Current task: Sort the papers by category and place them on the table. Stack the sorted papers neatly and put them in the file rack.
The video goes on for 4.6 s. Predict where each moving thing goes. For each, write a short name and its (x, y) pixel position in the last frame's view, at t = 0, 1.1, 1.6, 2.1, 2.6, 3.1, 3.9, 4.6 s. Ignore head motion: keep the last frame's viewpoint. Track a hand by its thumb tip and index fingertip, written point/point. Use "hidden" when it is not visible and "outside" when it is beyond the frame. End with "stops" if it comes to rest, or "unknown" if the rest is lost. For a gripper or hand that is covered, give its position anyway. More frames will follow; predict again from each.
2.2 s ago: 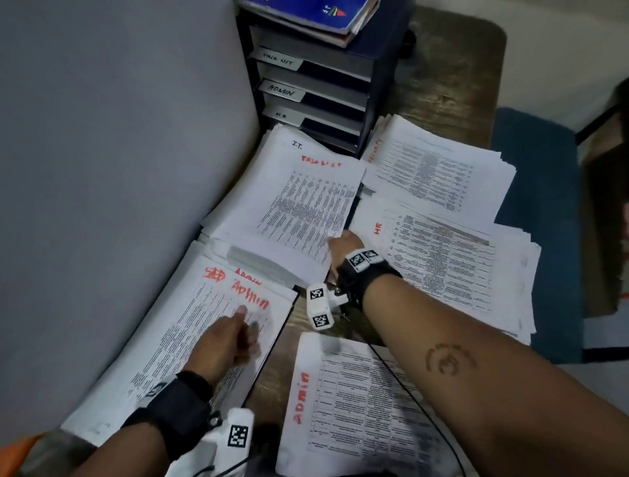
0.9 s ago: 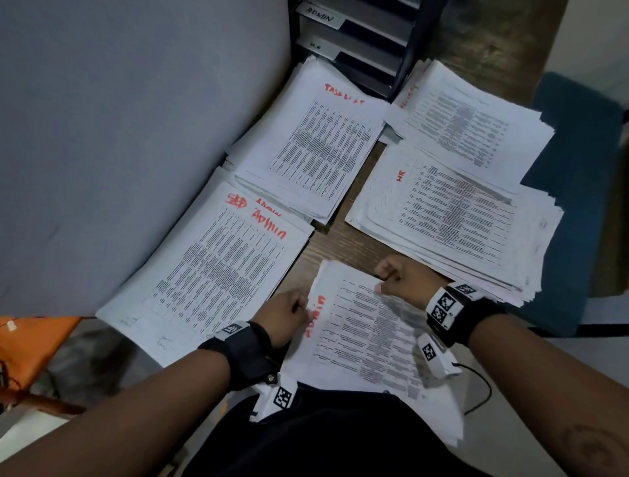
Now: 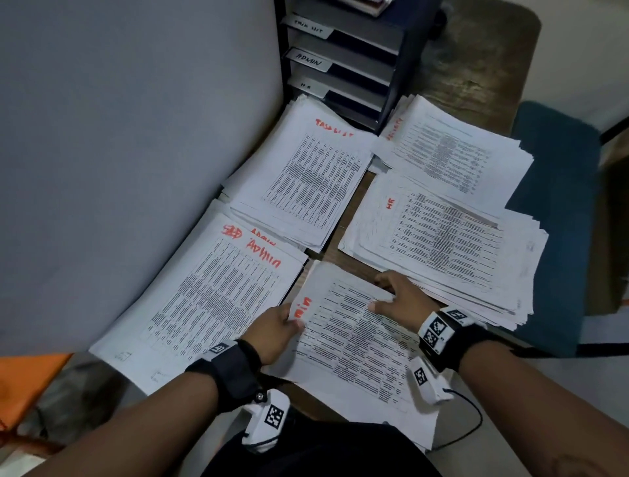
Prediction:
thin sheaf of papers marked ADMIN: (356, 346) (282, 295) (245, 296) (249, 298) (236, 297) (235, 303) hidden hidden
paper stack marked ADMIN: (201, 295) (201, 295) (201, 295) (205, 332) (206, 319) (208, 318) (295, 243) (344, 281)
left hand: (304, 320)/(311, 316) (232, 259)/(232, 262) (200, 263)/(184, 248) (224, 271)/(175, 256) (225, 272)/(178, 263) (204, 293)/(202, 287) (271, 237)/(273, 220) (305, 260)/(302, 229)
right hand: (367, 305)/(373, 283) (357, 300)/(356, 289) (351, 319)/(350, 313) (289, 313)/(292, 308) (278, 302)/(286, 296) (277, 307)/(290, 296) (343, 240)/(347, 220) (379, 275)/(379, 249)

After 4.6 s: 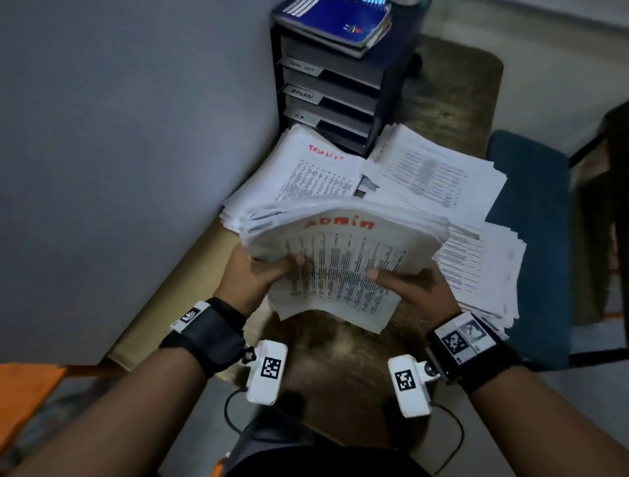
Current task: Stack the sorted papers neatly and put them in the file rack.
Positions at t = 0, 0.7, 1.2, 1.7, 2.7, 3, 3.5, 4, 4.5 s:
paper stack marked ADMIN: (339, 261) (355, 262) (374, 273) (378, 272) (380, 260) (384, 253) (383, 258) (380, 247) (320, 186)
paper stack marked TASK LIST: (300, 172) (300, 172) (285, 189) (291, 187) (254, 253) (241, 239) stops
left hand: (303, 262)/(300, 234) (308, 259)/(307, 252) (278, 228)/(279, 243) (279, 226)/(278, 243) (233, 282)/(211, 312) (321, 270)/(305, 231) (326, 271)/(326, 263) (324, 273)/(326, 268) (272, 223)/(291, 232)
right hand: (371, 275)/(370, 251) (376, 287)/(384, 276) (396, 297)/(403, 284) (394, 294)/(401, 288) (399, 277)/(402, 262) (401, 281)/(406, 259) (390, 296)/(396, 279) (394, 282)/(395, 270) (341, 212)/(343, 202)

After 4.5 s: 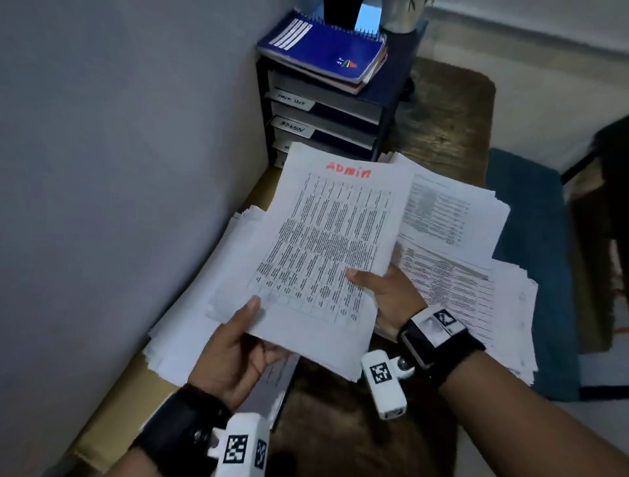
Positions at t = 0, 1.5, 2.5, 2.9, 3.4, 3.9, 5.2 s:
paper stack marked ADMIN: (319, 254) (250, 111) (285, 99) (304, 107) (313, 108) (259, 114) (259, 114)
paper stack marked TASK LIST: (201, 310) (201, 310) (201, 310) (201, 310) (201, 310) (256, 282) (247, 275)
left hand: (264, 299)/(285, 298) (255, 222)/(265, 223) (312, 146)/(317, 157) (318, 140)/(325, 150) (324, 140)/(324, 160) (266, 245)/(251, 255) (238, 272)/(237, 263)
right hand: (342, 273)/(343, 256) (383, 296)/(374, 315) (384, 297)/(375, 316) (383, 295)/(374, 315) (382, 293)/(373, 313) (381, 295)/(372, 313) (298, 300)/(311, 289)

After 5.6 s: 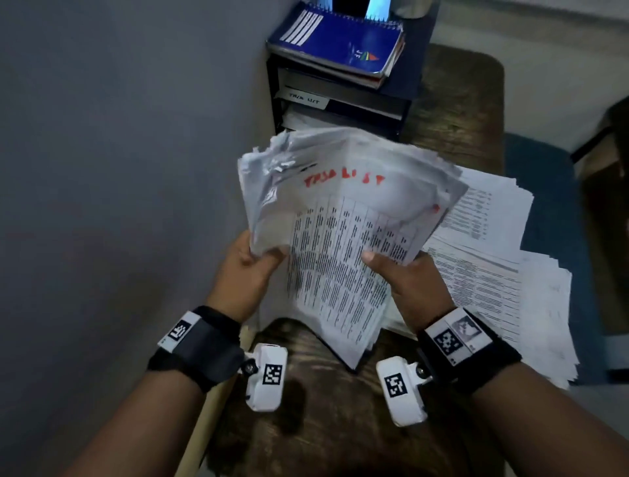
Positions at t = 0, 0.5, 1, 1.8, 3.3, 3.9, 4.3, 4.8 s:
paper stack marked TASK LIST: (339, 241) (320, 246) (321, 259) (314, 239) (321, 224) (299, 191) (304, 195) (308, 177)
left hand: (285, 248)/(282, 229) (262, 225)/(249, 196) (260, 232)/(248, 209) (272, 251)/(255, 253) (299, 278)/(284, 265) (268, 241)/(278, 236) (272, 249)/(287, 242) (277, 227)/(286, 227)
right hand: (365, 254)/(363, 244) (356, 249)/(364, 223) (354, 256)/(358, 226) (338, 252)/(346, 226) (354, 238)/(361, 211) (373, 151)/(357, 160) (367, 151)/(359, 145) (372, 131)/(372, 141)

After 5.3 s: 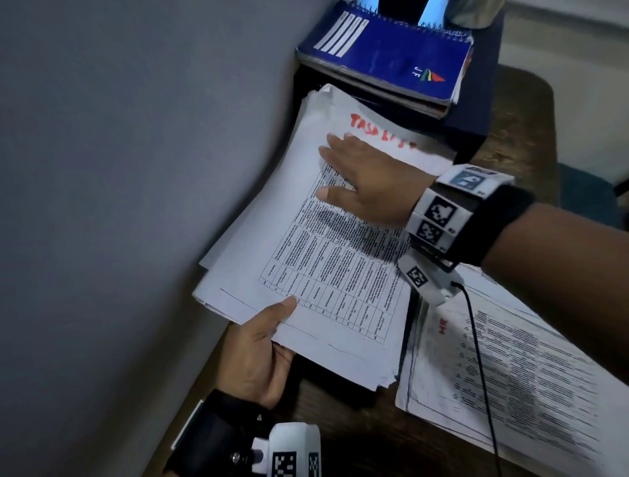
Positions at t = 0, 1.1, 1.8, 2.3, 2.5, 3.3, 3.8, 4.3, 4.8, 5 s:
paper stack marked TASK LIST: (329, 234) (331, 213) (369, 160) (373, 143) (375, 142) (380, 125) stops
paper stack marked HR: (516, 379) (516, 379) (516, 379) (516, 379) (516, 379) (516, 379) (516, 379) (513, 375) (487, 418) (488, 398)
left hand: (293, 302)/(306, 294) (305, 259)/(315, 254) (351, 181)/(358, 177) (365, 144)/(368, 149) (376, 169)/(376, 176) (379, 154)/(380, 199) (412, 341)/(408, 350) (433, 343)/(405, 331) (394, 398)/(405, 381) (376, 390)/(386, 361)
right hand: (322, 190)/(325, 147) (318, 152)/(333, 117) (435, 343)/(439, 334) (434, 342)/(439, 333) (434, 342)/(439, 332) (433, 342)/(437, 331) (549, 385)/(564, 372) (601, 402)/(626, 423) (588, 469)/(575, 445) (591, 455)/(581, 422)

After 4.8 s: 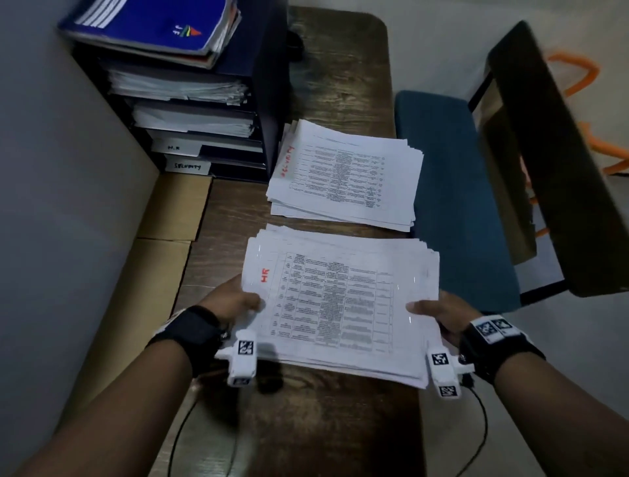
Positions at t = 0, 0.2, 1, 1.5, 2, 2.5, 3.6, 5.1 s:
paper stack marked HR: (339, 302) (329, 285) (303, 273) (262, 318) (241, 312) (203, 261) (188, 204) (202, 148)
left hand: (261, 310)/(269, 295) (239, 307)/(245, 283) (214, 295)/(211, 283) (185, 280)/(173, 286) (188, 229)/(197, 221) (158, 320)/(169, 312) (177, 248)/(185, 239) (223, 154)/(222, 163)
right hand: (406, 311)/(403, 300) (394, 297)/(395, 280) (364, 302)/(372, 275) (347, 278)/(376, 204) (292, 292)/(286, 286) (249, 254)/(250, 248) (233, 198)/(234, 196) (308, 267)/(310, 280)

